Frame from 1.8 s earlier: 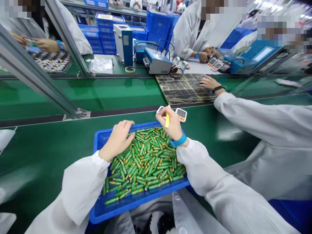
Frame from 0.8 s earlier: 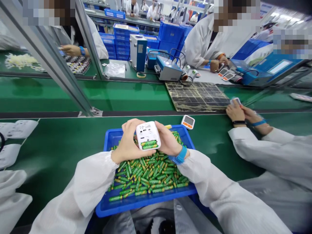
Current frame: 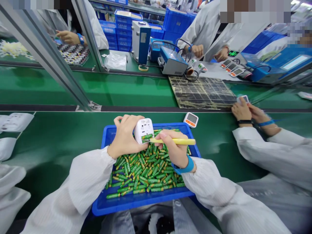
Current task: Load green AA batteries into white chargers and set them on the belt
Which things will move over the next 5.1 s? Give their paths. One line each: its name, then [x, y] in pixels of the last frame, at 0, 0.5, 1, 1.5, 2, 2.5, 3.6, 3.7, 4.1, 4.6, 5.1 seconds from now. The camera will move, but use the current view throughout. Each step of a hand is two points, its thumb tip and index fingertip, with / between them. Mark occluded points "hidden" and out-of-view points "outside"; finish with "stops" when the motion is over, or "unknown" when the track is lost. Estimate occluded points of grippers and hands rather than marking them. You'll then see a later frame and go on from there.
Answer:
yellow pry tool: [172, 141] [171, 157] [157, 161] [184, 144] [182, 140] [182, 140] [188, 111] [186, 112] [186, 106] [174, 122] [171, 121]
white device with orange-trimmed screen: [144, 131] [145, 133] [146, 140] [144, 136] [143, 134] [142, 134] [88, 117] [85, 118] [70, 121] [50, 125] [50, 125]
white device with orange-trimmed screen: [191, 120] [191, 120] [191, 120] [191, 120] [191, 120] [191, 120] [180, 117] [179, 117] [178, 112] [156, 127] [152, 131]
left hand: [146, 141]/[145, 121] [146, 139]/[145, 124] [143, 141]/[146, 135] [146, 145]/[144, 127] [146, 143]/[142, 124] [147, 143]/[142, 123] [92, 122]/[85, 112] unknown
right hand: [160, 132]/[154, 142] [153, 143]/[154, 156] [147, 148]/[151, 159] [167, 133]/[167, 147] [172, 131]/[165, 142] [171, 131]/[167, 141] [178, 114]/[181, 114] [176, 117]/[181, 114] [177, 114]/[178, 110] [162, 117]/[153, 117] [159, 116]/[153, 123]

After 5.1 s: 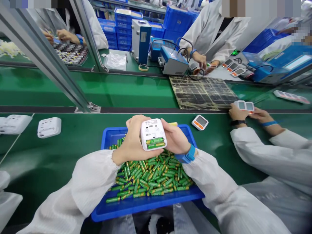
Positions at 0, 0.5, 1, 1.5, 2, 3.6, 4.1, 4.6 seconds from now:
yellow pry tool: [172, 124] [187, 132] [179, 138] [178, 146] [182, 135] [167, 128] [184, 119] [181, 121]
white device with orange-trimmed screen: [153, 135] [150, 132] [150, 133] [149, 133] [150, 139] [101, 118] [89, 123] [70, 126]
white device with orange-trimmed screen: [200, 122] [200, 122] [200, 122] [200, 122] [200, 122] [200, 122] [200, 122] [174, 119]
left hand: [160, 147]/[152, 122] [155, 141]/[150, 122] [154, 141]/[150, 124] [149, 139]/[148, 125] [150, 146]/[151, 130] [106, 126]/[104, 110] [91, 125]/[84, 117] [68, 119]/[63, 118]
right hand: [159, 119]/[153, 127] [172, 123]/[178, 129] [162, 130]/[173, 138] [159, 137]/[170, 146] [167, 130]/[177, 136] [162, 123]/[173, 128] [175, 111]/[182, 118] [173, 112]/[168, 116]

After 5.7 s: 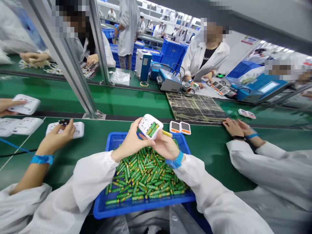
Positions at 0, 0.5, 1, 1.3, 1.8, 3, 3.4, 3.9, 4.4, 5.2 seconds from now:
yellow pry tool: [167, 134] [171, 132] [171, 132] [169, 135] [152, 163] [178, 135] [165, 134] [167, 129] [174, 126] [171, 135]
white device with orange-trimmed screen: [151, 127] [145, 128] [148, 138] [147, 138] [149, 139] [147, 137] [149, 138] [127, 119] [79, 126] [74, 125]
white device with orange-trimmed screen: [175, 127] [175, 127] [175, 127] [175, 127] [175, 127] [175, 127] [175, 127] [175, 127] [173, 126] [156, 128]
left hand: [155, 142]/[143, 118] [151, 140]/[141, 120] [149, 149]/[147, 130] [149, 149]/[148, 132] [147, 147]/[150, 142] [148, 150]/[148, 130] [148, 148]/[152, 132] [126, 128]/[125, 112] [76, 128]/[80, 120] [162, 149]/[149, 115]
right hand: [157, 129]/[152, 126] [165, 124]/[159, 126] [158, 128]/[163, 138] [155, 131]/[160, 142] [147, 150]/[150, 158] [162, 132]/[169, 144] [156, 130]/[162, 138] [160, 123]/[164, 131] [169, 125]/[173, 124] [161, 135]/[164, 129]

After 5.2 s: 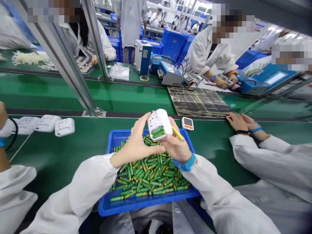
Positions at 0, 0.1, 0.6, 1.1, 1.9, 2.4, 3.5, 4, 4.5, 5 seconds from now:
yellow pry tool: [176, 133] [175, 135] [177, 126] [174, 134] [163, 142] [183, 134] [174, 126] [174, 124] [188, 123] [185, 122]
white device with orange-trimmed screen: [159, 125] [158, 127] [150, 133] [150, 135] [149, 139] [150, 138] [147, 134] [89, 125] [76, 125] [63, 124]
white device with orange-trimmed screen: [188, 123] [188, 123] [188, 123] [188, 123] [188, 123] [188, 123] [188, 123] [188, 123] [188, 122] [163, 114]
left hand: [166, 147]/[151, 112] [165, 146]/[151, 118] [154, 142]/[150, 122] [150, 144]/[151, 126] [147, 147]/[149, 135] [152, 147]/[150, 129] [145, 141]/[145, 126] [94, 127]/[92, 117] unknown
right hand: [166, 133]/[168, 126] [165, 138]/[165, 130] [168, 118]/[165, 124] [156, 134]/[164, 134] [157, 140]/[162, 145] [163, 137]/[173, 139] [165, 129]/[173, 129] [164, 124]/[171, 127] [183, 122]/[188, 121] [171, 112]/[159, 114]

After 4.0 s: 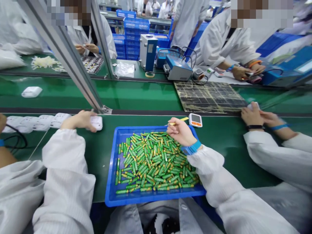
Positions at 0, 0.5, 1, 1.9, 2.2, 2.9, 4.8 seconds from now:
yellow pry tool: [178, 121] [194, 120] [189, 118] [183, 134] [179, 138] [188, 129] [172, 113]
white device with orange-trimmed screen: [96, 122] [85, 122] [73, 122] stops
white device with orange-trimmed screen: [195, 120] [194, 118] [166, 110] [153, 134] [152, 133] [150, 133] [86, 130]
white device with orange-trimmed screen: hidden hidden hidden hidden hidden [178, 119] [167, 117]
right hand: [168, 121]/[175, 124] [189, 118]/[195, 118] [174, 108]/[162, 111] [161, 134]/[169, 133] [157, 137]/[166, 139] [169, 131]/[178, 133] [164, 120]/[170, 113]

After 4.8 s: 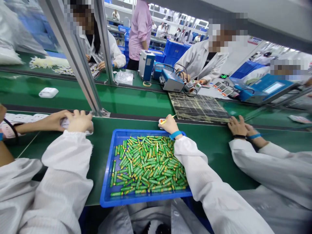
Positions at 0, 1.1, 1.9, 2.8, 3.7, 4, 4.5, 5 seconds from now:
yellow pry tool: [168, 120] [170, 136] [155, 142] [163, 143] [169, 130] [170, 130] [167, 133] [161, 164]
white device with orange-trimmed screen: [162, 123] [149, 132] [142, 134] [144, 129] [147, 133] stops
left hand: [101, 123]/[93, 120] [153, 148]/[149, 124] [144, 127]/[145, 128] [153, 142]/[145, 125] [151, 144]/[147, 125] [151, 144]/[146, 125] [149, 143]/[145, 125] [146, 143]/[144, 127]
right hand: [160, 125]/[165, 119] [159, 135]/[162, 129] [143, 144]/[145, 135] [150, 139]/[145, 134] [155, 129]/[158, 133] [158, 125]/[163, 138] [160, 124]/[156, 137] [144, 150]/[148, 155]

